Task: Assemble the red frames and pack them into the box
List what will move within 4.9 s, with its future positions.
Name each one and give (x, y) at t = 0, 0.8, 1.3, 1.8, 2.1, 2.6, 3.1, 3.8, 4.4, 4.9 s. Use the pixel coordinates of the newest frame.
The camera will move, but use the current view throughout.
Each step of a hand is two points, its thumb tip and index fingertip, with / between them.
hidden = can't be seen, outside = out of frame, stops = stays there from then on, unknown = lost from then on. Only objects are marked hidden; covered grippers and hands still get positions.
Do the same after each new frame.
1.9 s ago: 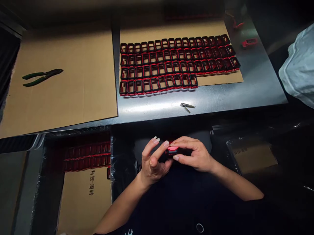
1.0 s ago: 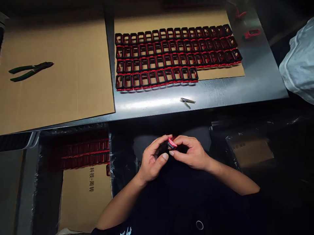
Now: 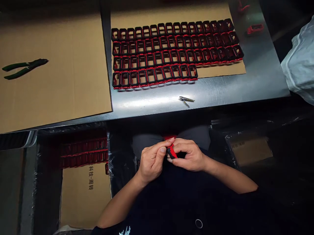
red and black plastic frame: (171, 151) (173, 152) (173, 153) (168, 148) (164, 151) (165, 156) (167, 159) (167, 160) (168, 154) (169, 147)
left hand: (165, 148)/(173, 143) (157, 146)/(162, 138) (176, 162)/(158, 130) (169, 154)/(169, 132) (174, 164)/(160, 135) (175, 161)/(163, 146) (173, 160)/(165, 149) (175, 163)/(167, 149) (171, 158)/(170, 134) (178, 155)/(160, 128)
right hand: (169, 159)/(170, 161) (176, 148)/(163, 141) (176, 147)/(164, 142) (163, 151)/(164, 135) (173, 142)/(170, 131) (169, 153)/(165, 153) (172, 155)/(166, 158) (175, 155)/(168, 160) (173, 159)/(168, 139) (173, 149)/(164, 149)

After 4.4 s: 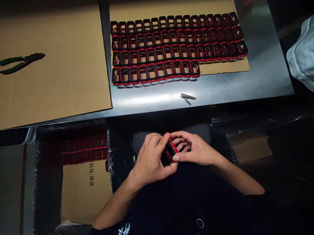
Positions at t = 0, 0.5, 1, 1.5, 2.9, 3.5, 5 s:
red and black plastic frame: (169, 151) (169, 145) (171, 145) (171, 147) (167, 143) (172, 138) (171, 146)
left hand: (171, 156)/(170, 132) (178, 153)/(161, 126) (177, 155)/(161, 128) (177, 156)/(162, 130) (174, 150)/(165, 130) (165, 146)/(165, 143) (175, 153)/(166, 142)
right hand: (173, 157)/(168, 137) (173, 146)/(164, 147) (173, 147)/(163, 144) (171, 150)/(165, 150) (169, 151)/(168, 138) (175, 128)/(171, 126) (162, 135)/(157, 126)

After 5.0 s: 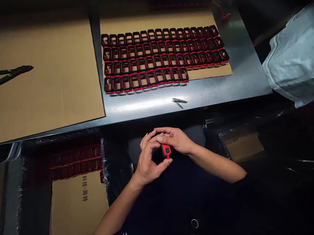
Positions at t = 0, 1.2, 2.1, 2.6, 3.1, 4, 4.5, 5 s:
red and black plastic frame: (166, 149) (165, 150) (85, 166) hidden hidden (95, 178) stops
red and black plastic frame: (184, 75) (184, 75) (184, 75) (184, 75) (192, 76) (166, 144) (164, 148) (166, 150)
red and black plastic frame: (176, 76) (176, 76) (176, 76) (176, 76) (176, 76) (154, 137) (149, 151) (152, 154)
left hand: (170, 156)/(162, 146) (169, 158)/(158, 140) (78, 167)/(77, 166) unknown
right hand: (156, 139)/(152, 131) (167, 155)/(166, 151) (166, 148)/(166, 146) (160, 145)/(161, 144) (188, 82)/(185, 73) (164, 164)/(156, 130) (164, 160)/(153, 134) (168, 164)/(162, 137)

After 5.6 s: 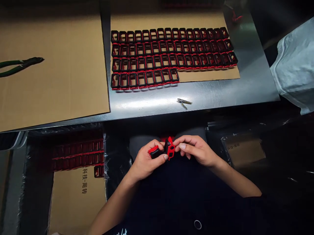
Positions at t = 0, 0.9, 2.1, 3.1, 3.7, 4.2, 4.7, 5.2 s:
red and black plastic frame: (169, 149) (163, 150) (166, 150) (170, 153) (166, 152) stops
red and black plastic frame: (155, 151) (153, 161) (158, 168) (158, 172) (154, 162) (158, 165) (155, 163) (157, 158)
left hand: (168, 154)/(161, 153) (169, 160)/(160, 158) (166, 159)/(166, 162) (172, 164)/(166, 167) (177, 172)/(161, 157) (177, 166)/(164, 157) (178, 170)/(162, 155) (179, 168)/(161, 139)
right hand: (178, 143)/(173, 146) (171, 160)/(166, 163) (162, 159)/(166, 151) (176, 155)/(172, 147) (172, 149)/(164, 146) (169, 147)/(163, 146) (180, 159)/(164, 149) (176, 156)/(164, 151)

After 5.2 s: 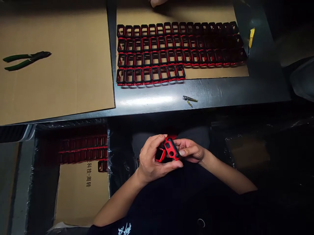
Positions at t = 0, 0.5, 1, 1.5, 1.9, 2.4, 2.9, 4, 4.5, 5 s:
red and black plastic frame: (171, 149) (173, 149) (171, 146) (167, 148) (170, 149) (168, 151) (167, 151) (157, 151) (73, 177) (78, 175)
red and black plastic frame: (160, 155) (162, 156) (162, 154) (158, 154) (161, 156) (157, 156) (157, 154) (152, 156) hidden hidden
left hand: (184, 166)/(167, 135) (184, 165)/(161, 136) (177, 156)/(166, 132) (176, 162)/(162, 134) (178, 157)/(166, 134) (178, 163)/(161, 136) (177, 164)/(161, 135) (172, 162)/(159, 137) (76, 165)/(82, 169) unknown
right hand: (180, 154)/(168, 149) (181, 152)/(169, 148) (177, 152)/(172, 142) (172, 150)/(168, 143) (173, 151)/(169, 147) (172, 154)/(168, 150) (173, 157)/(168, 152) (169, 155)/(167, 150) (158, 147)/(161, 146) (160, 148)/(162, 147)

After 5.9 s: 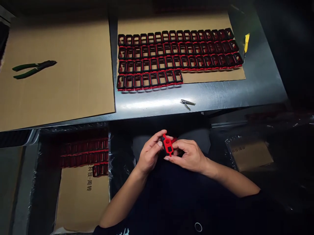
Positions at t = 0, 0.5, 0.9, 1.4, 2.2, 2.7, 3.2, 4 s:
left hand: (162, 141)/(166, 131) (171, 160)/(170, 133) (170, 158)/(172, 134) (175, 155)/(163, 129) (173, 155)/(157, 132) (172, 154)/(151, 139) (171, 153)/(149, 151) (179, 164)/(148, 133)
right hand: (164, 157)/(169, 152) (170, 162)/(176, 160) (175, 152)/(174, 155) (171, 157)/(168, 155) (178, 129)/(176, 144) (166, 156)/(167, 145) (170, 156)/(167, 147) (173, 150)/(165, 149)

